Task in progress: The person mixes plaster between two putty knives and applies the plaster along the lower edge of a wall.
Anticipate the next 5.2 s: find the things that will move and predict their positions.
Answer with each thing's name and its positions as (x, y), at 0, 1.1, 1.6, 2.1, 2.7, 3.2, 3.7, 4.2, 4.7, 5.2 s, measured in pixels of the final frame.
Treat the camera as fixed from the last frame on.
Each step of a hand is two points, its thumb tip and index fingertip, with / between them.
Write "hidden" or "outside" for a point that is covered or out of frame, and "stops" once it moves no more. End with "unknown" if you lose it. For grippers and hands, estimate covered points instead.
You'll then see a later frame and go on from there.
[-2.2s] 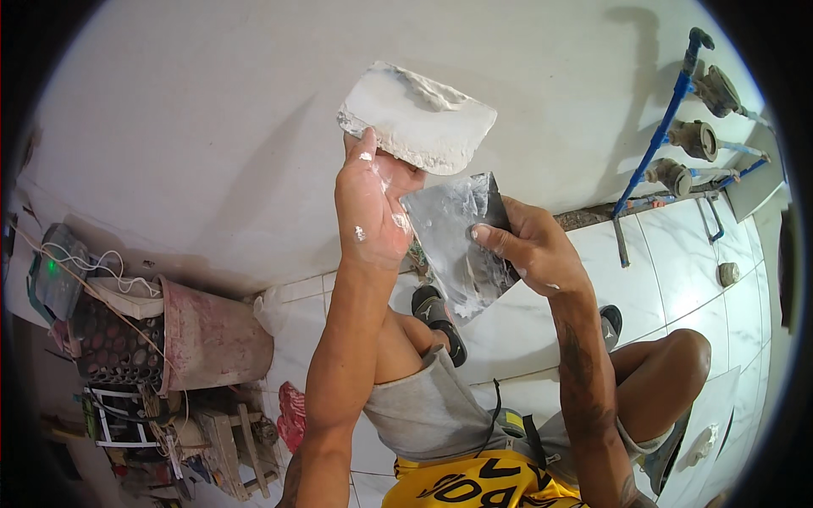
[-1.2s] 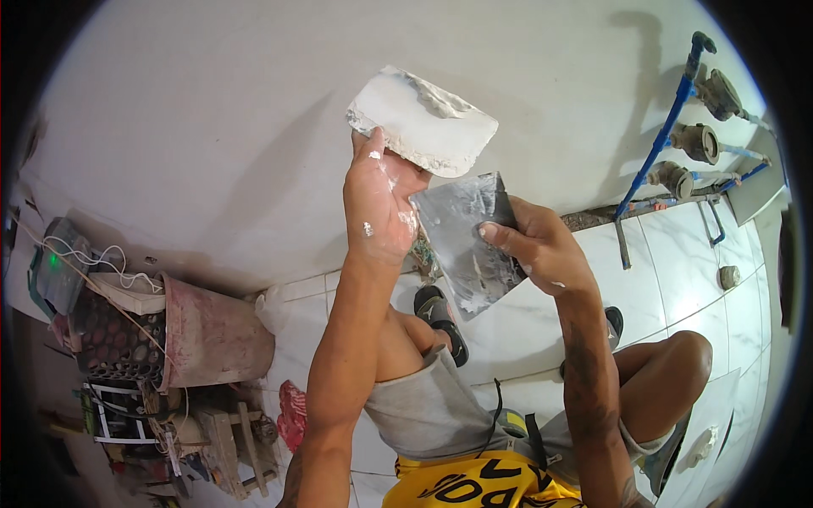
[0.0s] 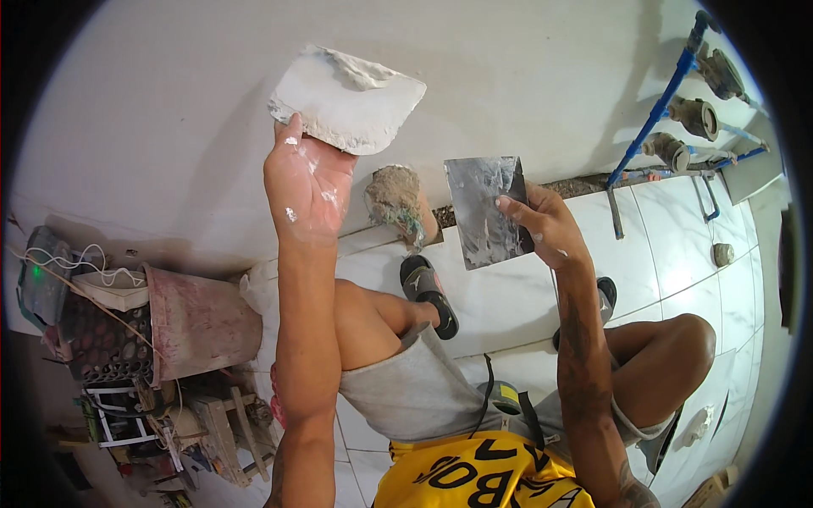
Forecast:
white plaster-coated putty knife: (347, 100) (441, 237) (423, 228) (412, 219) (415, 200) (411, 156) (445, 115) (469, 151) (476, 163) (463, 167)
steel putty knife with black grip: (489, 211) (538, 162) (511, 189) (545, 179) (511, 184) (514, 200) (492, 188) (518, 176) (524, 177) (529, 175)
left hand: (297, 112)/(317, 88) (439, 178)/(455, 183) (422, 169)/(439, 177) (405, 163)/(424, 167) (406, 153)/(415, 153) (389, 132)/(385, 126) (401, 147)/(384, 124) (437, 181)/(436, 146) (442, 183)/(454, 163) (417, 180)/(436, 168)
right hand: (504, 202)/(491, 195) (548, 184)/(540, 164) (538, 208)/(516, 181) (556, 194)/(551, 179) (556, 201)/(534, 174) (525, 204)/(518, 197) (524, 185)/(507, 175) (555, 174)/(535, 165) (560, 170)/(540, 161) (567, 168)/(542, 158)

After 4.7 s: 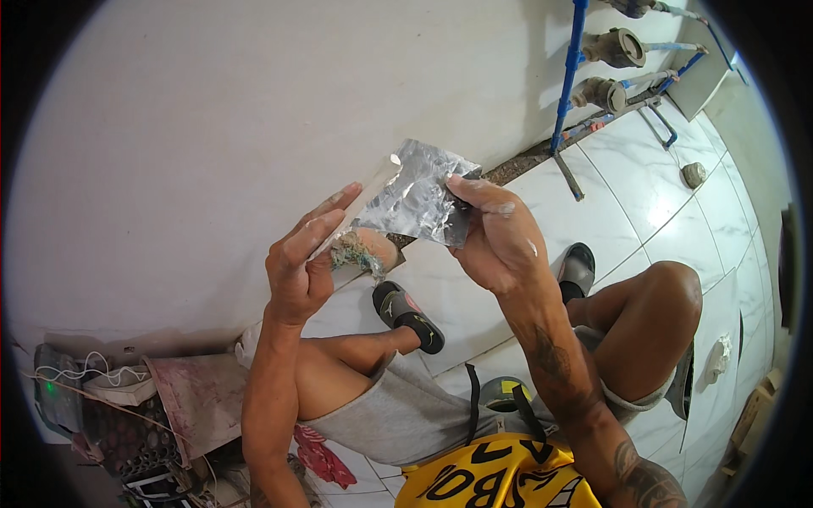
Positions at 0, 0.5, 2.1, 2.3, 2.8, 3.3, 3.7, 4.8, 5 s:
white plaster-coated putty knife: (358, 206) (350, 213) (310, 240) (333, 221) (340, 219) (338, 217) (337, 215) (336, 206) (343, 199)
steel putty knife with black grip: (422, 194) (423, 193) (440, 237) (436, 239) (421, 230) (419, 229) (418, 230) (420, 217) (435, 231)
left hand: (336, 236)/(333, 216) (315, 240)/(320, 227) (286, 225)/(284, 227) (315, 217)/(307, 214) (320, 221)/(316, 212) (322, 220)/(314, 208) (322, 218)/(313, 205) (321, 206)/(313, 195) (327, 196)/(320, 187)
right hand: (456, 174)/(436, 171) (460, 170)/(434, 169) (448, 237)/(445, 232) (440, 239)/(439, 236) (425, 231)/(425, 226) (421, 230)/(422, 225) (414, 235)/(418, 233) (428, 222)/(427, 216) (442, 233)/(440, 227)

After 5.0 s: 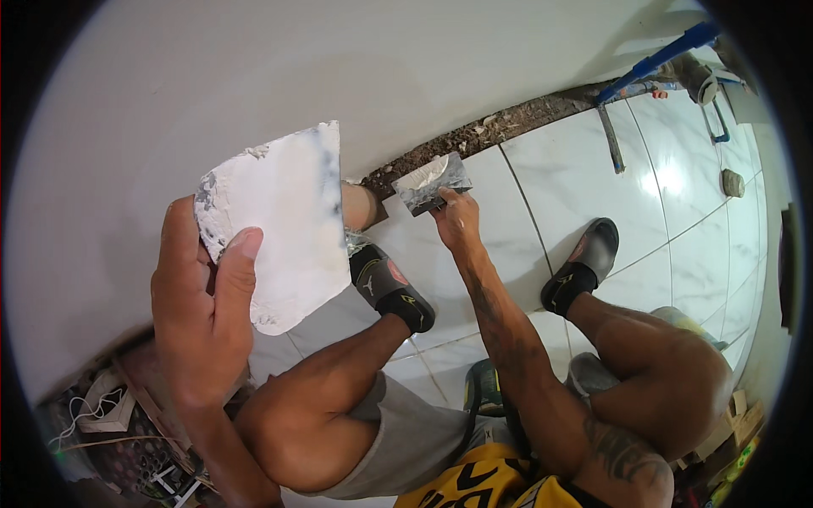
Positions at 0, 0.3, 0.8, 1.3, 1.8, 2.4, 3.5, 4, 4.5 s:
white plaster-coated putty knife: (280, 225) (288, 210) (270, 227) (254, 246) (229, 263) (227, 354) outside (330, 412) (201, 234)
steel putty knife with black grip: (432, 183) (424, 173) (397, 174) (377, 164) (391, 159) (295, 426) (472, 302) (655, 253) (457, 177)
left hand: (244, 231)/(229, 203) (248, 219)/(237, 191) (232, 239)/(223, 208) (218, 257)/(208, 220) (172, 239)/(186, 213) (176, 256)/(238, 221) outside (271, 413)/(237, 453) (167, 313)/(131, 266)
right hand: (441, 188)/(439, 178) (430, 176)/(426, 171) (399, 185)/(403, 181) (380, 152)/(388, 157) (408, 169)/(400, 160) (380, 421)/(294, 467) (613, 301)/(521, 269) (720, 268)/(689, 209) (466, 177)/(460, 170)

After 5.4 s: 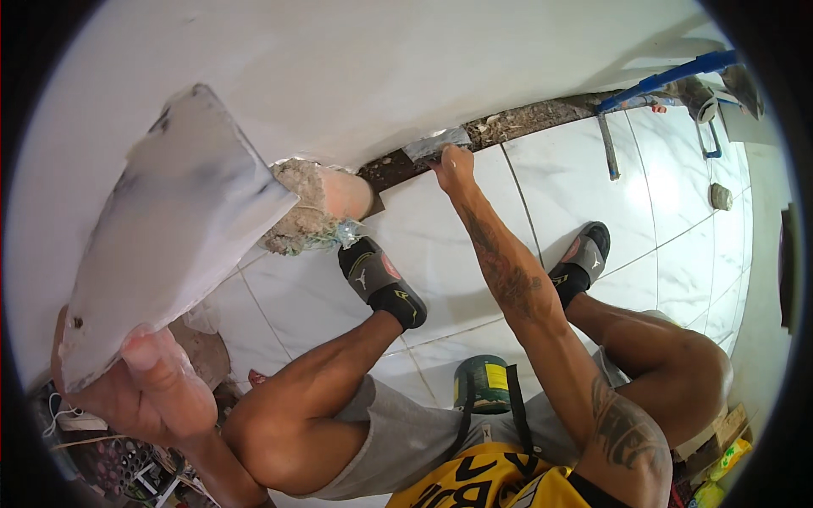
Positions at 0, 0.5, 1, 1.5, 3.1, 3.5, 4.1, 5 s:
white plaster-coated putty knife: (171, 229) (175, 218) (157, 206) (157, 196) (195, 168) (190, 181) (163, 193) (169, 196)
steel putty knife with black grip: (436, 147) (427, 130) (422, 174) (409, 161) (444, 148) (425, 136) (422, 163) (379, 150)
left hand: (116, 333)/(74, 291) (122, 350)/(93, 283) (118, 364)/(81, 302) (182, 387)/(138, 332) (140, 234)/(119, 185) (139, 247)/(118, 197) (125, 238)/(104, 186) (128, 242)/(110, 189)
right hand: (442, 148)/(439, 149) (422, 134)/(437, 135) (430, 173)/(426, 166) (401, 167)/(407, 168) (433, 159)/(436, 153) (420, 137)/(415, 125) (438, 165)/(433, 158) (389, 145)/(382, 134)

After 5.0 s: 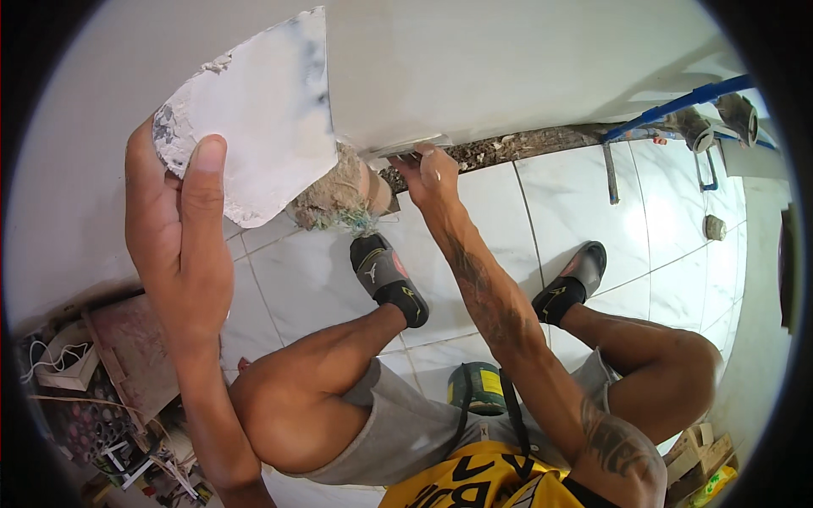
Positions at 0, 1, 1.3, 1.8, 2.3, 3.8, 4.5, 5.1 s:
white plaster-coated putty knife: (254, 121) (278, 102) (285, 92) (280, 92) (274, 101) (280, 88) (279, 77) (294, 75)
steel putty knife with black grip: (406, 150) (460, 155) (466, 138) (480, 160) (466, 157) (468, 161) (483, 126) (492, 153)
left hand: (206, 145)/(190, 102) (219, 129)/(198, 90) (223, 117)/(201, 75) (218, 118)/(197, 78) (218, 128)/(196, 91) (208, 122)/(191, 84) (210, 116)/(187, 70) (221, 102)/(196, 69)
right hand: (417, 147)/(411, 137) (452, 159)/(452, 154) (468, 140)/(461, 134) (483, 167)/(478, 158) (469, 163)/(472, 162) (473, 163)/(468, 159) (494, 129)/(488, 121) (490, 154)/(490, 158)

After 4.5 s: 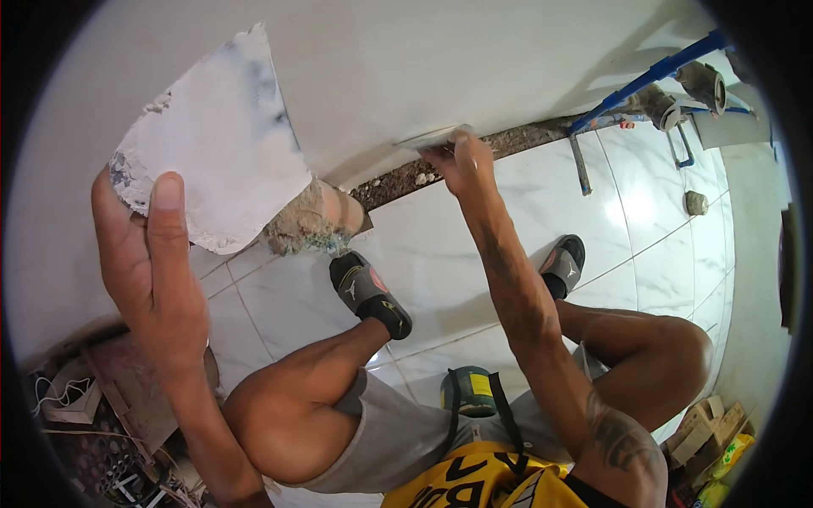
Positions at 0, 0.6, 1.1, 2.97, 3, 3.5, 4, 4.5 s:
white plaster-coated putty knife: (213, 142) (227, 136) (225, 139) (230, 142) (234, 141) (388, 132) (557, 145) (626, 148)
steel putty knife with black grip: (432, 140) (449, 163) (447, 153) (419, 134) (426, 133) (672, 212) hidden (700, 411)
left hand: (163, 187)/(142, 144) (169, 174)/(150, 141) (169, 180)/(153, 142) (215, 137)/(216, 93) (207, 135)/(211, 94) (329, 82)/(347, 74) (591, 91)/(560, 70) (658, 120)/(643, 108)
right hand: (442, 141)/(437, 134) (447, 165)/(448, 168) (443, 156)/(449, 156) (430, 142)/(437, 145) (444, 138)/(444, 140) (687, 261)/(681, 213) (742, 424)/(750, 414) (679, 450)/(691, 438)

